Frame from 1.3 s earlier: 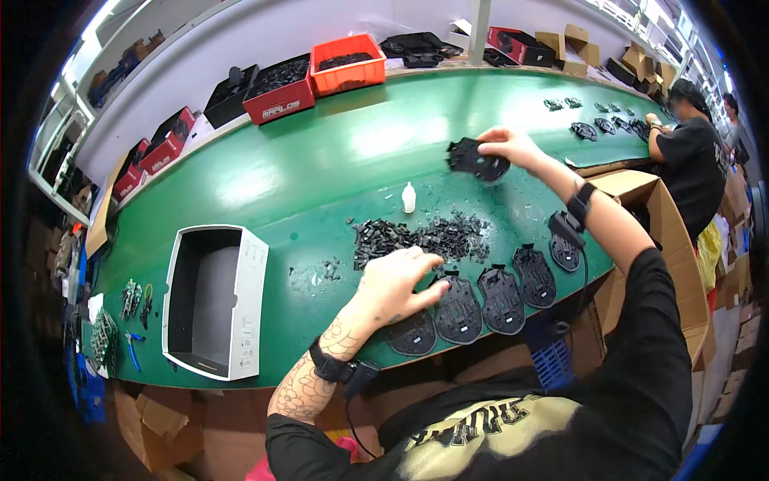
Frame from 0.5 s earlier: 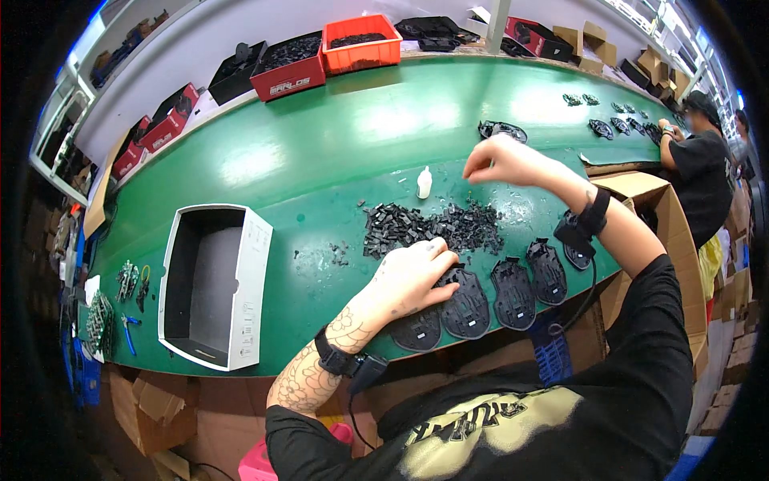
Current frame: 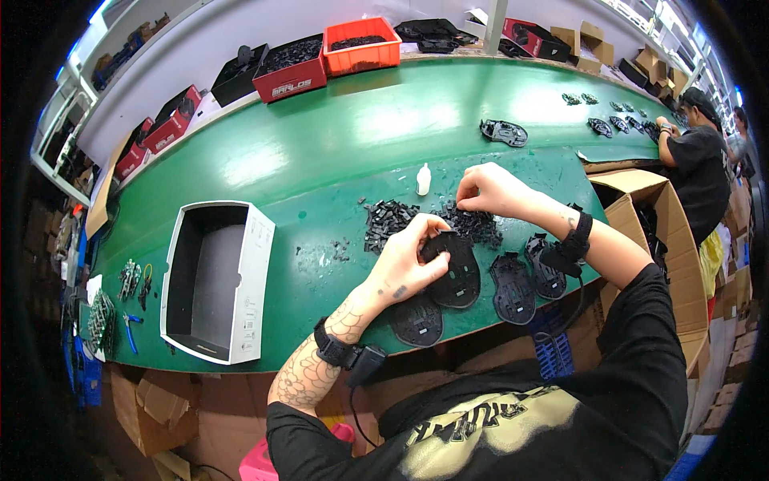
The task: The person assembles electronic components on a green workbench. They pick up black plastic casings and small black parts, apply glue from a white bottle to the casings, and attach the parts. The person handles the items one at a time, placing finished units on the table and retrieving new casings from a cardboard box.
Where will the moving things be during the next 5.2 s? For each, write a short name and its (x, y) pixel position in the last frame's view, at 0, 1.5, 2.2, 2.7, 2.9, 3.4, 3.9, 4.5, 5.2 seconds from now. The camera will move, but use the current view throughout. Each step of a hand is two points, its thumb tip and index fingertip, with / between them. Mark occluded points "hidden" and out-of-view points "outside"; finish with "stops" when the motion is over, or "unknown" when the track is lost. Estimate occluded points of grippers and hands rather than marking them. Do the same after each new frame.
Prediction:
black plastic mouse casing: (452, 271) (437, 239) (447, 234) (480, 125) (480, 126) (476, 130) (468, 133) (474, 134) (479, 133)
black plastic mouse casing: (415, 317) (415, 317) (415, 317) (415, 317) (415, 317) (435, 294) (422, 281) (418, 281) (434, 258)
left hand: (447, 257)/(444, 230) (420, 230)/(416, 202) (433, 232)/(422, 200) (429, 283)/(404, 258) (420, 288)/(400, 261) (439, 275)/(432, 253) (442, 264)/(439, 245) (442, 262)/(438, 244) (434, 240)/(434, 219)
right hand: (464, 208)/(465, 201) (474, 202)/(468, 195) (456, 225)/(450, 215) (484, 116)/(481, 110) (479, 116)/(478, 112) (477, 119)/(480, 118) (468, 124)/(469, 120) (487, 122)/(483, 119) (504, 147)/(491, 138)

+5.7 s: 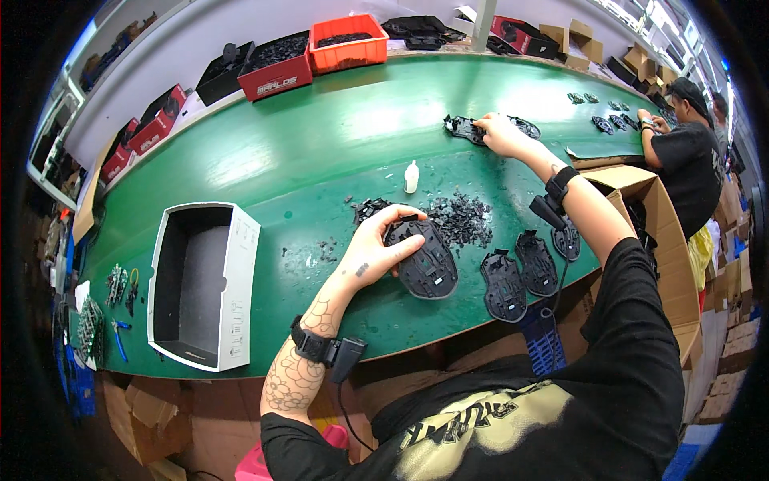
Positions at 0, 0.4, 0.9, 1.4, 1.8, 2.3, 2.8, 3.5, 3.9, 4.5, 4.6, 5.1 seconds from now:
black plastic mouse casing: (469, 130) (471, 128) (491, 130) stops
black plastic mouse casing: (422, 257) (421, 257) (421, 252) (425, 249) (425, 250) (426, 245) (428, 246) (428, 237) (449, 207) (450, 133) stops
left hand: (424, 240)/(422, 220) (422, 240)/(420, 220) (420, 237)/(415, 215) (419, 234)/(411, 214) (419, 233)/(411, 213) (416, 233)/(409, 210) (416, 234)/(410, 211) (422, 239)/(417, 201) (413, 232)/(399, 189) (404, 221)/(398, 193) stops
right hand: (488, 135)/(475, 125) (492, 132)/(475, 118) (488, 157)/(477, 151) (481, 214)/(477, 209) (490, 224)/(487, 219) (491, 208)/(493, 202) (500, 223)/(498, 219) (448, 228)/(445, 219) (454, 188)/(443, 183) (458, 124)/(451, 114) (457, 124)/(449, 114) (458, 128)/(456, 122)

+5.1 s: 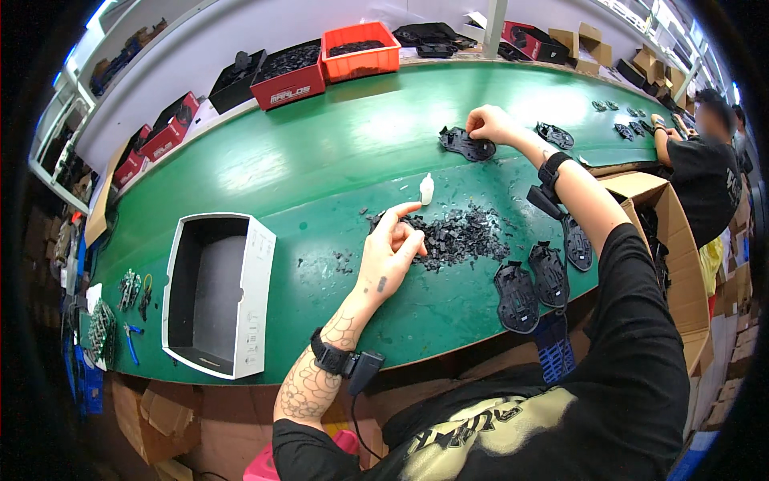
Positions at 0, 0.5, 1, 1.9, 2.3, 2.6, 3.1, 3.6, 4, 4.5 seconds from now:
black plastic mouse casing: (467, 144) (471, 144) (475, 144) (488, 143) (490, 143) (492, 141) (511, 142) stops
black plastic mouse casing: (517, 297) (517, 297) (517, 297) (517, 299) (512, 294) (478, 255) (416, 226) (414, 225) (445, 228) (451, 223)
left hand: (420, 235)/(417, 206) (420, 235)/(422, 212) (420, 235)/(427, 219) (506, 280)/(501, 253) (504, 275)/(501, 249) (463, 239)/(454, 214) (386, 208)/(387, 194) (386, 207)/(382, 190) (426, 212)/(413, 196) (435, 213)/(413, 193)
right hand: (471, 138)/(469, 132) (478, 134)/(476, 132) (490, 137)/(479, 137) (504, 141)/(482, 131) (505, 144)/(484, 132) (508, 146)/(487, 133) (480, 183)/(468, 181) (464, 213)/(462, 209) (471, 205)/(467, 195) (459, 212)/(456, 202)

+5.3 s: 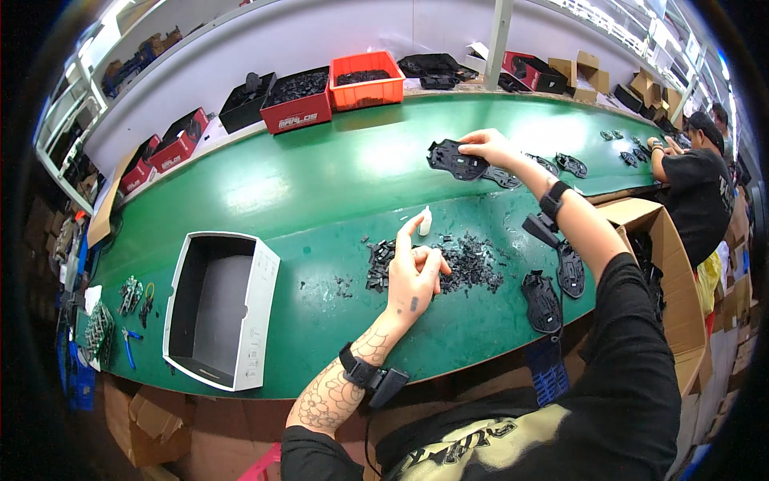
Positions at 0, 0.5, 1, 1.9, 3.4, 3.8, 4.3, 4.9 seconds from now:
black plastic mouse casing: (458, 160) (491, 166) stops
black plastic mouse casing: (542, 302) (542, 302) (542, 301) (422, 253) (452, 259) (475, 179) (424, 174) (446, 170)
left hand: (436, 250)/(422, 219) (436, 255)/(429, 224) (448, 262)/(457, 252) (400, 240)/(385, 217) (443, 252)/(422, 221) (441, 251)/(423, 219) (446, 261)/(441, 230) (450, 269)/(460, 261)
right hand: (460, 152)/(457, 147) (450, 157)/(450, 139) (544, 287)/(533, 268) (451, 237)/(446, 227) (463, 243)/(458, 237) (479, 168)/(474, 164) (421, 163)/(420, 157) (555, 238)/(551, 213)

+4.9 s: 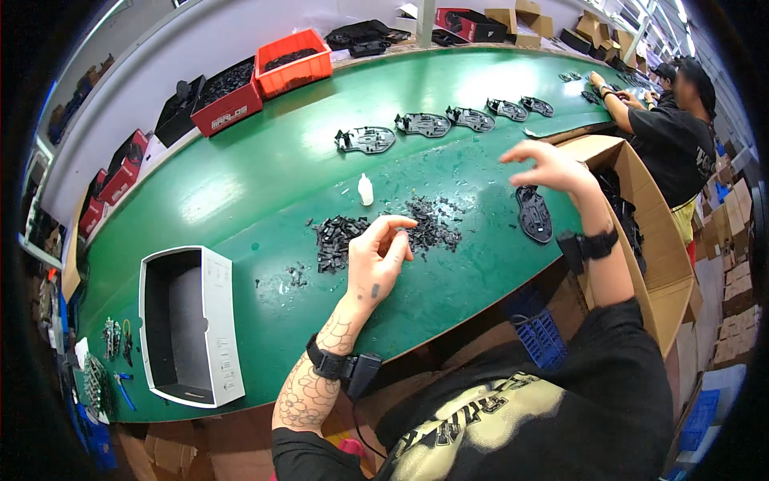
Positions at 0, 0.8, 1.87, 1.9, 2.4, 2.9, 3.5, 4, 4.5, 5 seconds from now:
black plastic mouse casing: (533, 214) (413, 234) (410, 219) (409, 219) (397, 217) (396, 216) (396, 223) (399, 215) (357, 166) (314, 161)
left hand: (404, 235)/(413, 225) (396, 227)/(388, 205) (384, 232)/(361, 200) (384, 233)/(359, 201) (382, 229)/(356, 199) (376, 227)/(351, 202) (386, 230)/(361, 207) (378, 228)/(351, 192) (319, 185)/(313, 179) (299, 161)/(292, 158)
right hand: (515, 185)/(506, 160) (401, 179)/(402, 168) (421, 197)/(415, 195) (420, 194)/(414, 192) (399, 213)/(402, 208) (408, 211)/(398, 202) (396, 211)/(387, 202) (394, 203)/(379, 198) (415, 146)/(401, 146) (461, 118)/(449, 118)

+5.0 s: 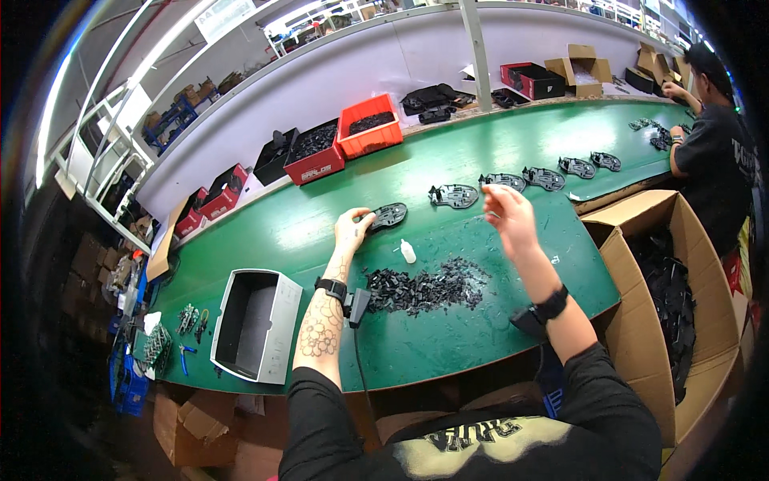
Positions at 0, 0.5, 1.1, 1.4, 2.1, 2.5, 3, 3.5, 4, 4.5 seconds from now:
black plastic mouse casing: (384, 218) (438, 209) stops
stack of black plastic casings: hidden hidden hidden hidden (677, 330) (666, 345) (665, 331) (670, 335) (687, 329) (710, 283)
left hand: (373, 216)/(369, 213) (370, 250)/(367, 227) (474, 360)/(482, 347) (479, 360)/(491, 349) (478, 358)/(487, 350) (481, 361)/(490, 353) (479, 362)/(487, 353) (487, 361)/(496, 351) (494, 369)/(504, 349) (544, 318)/(544, 271)
right hand: (495, 188)/(486, 189) (586, 376)/(578, 377) (689, 331)/(694, 294) (703, 315)/(705, 314) (682, 296)/(690, 302) (669, 324)/(677, 326) (665, 321)/(664, 322) (665, 332)/(662, 323) (697, 326)/(691, 320) (724, 279)/(714, 272)

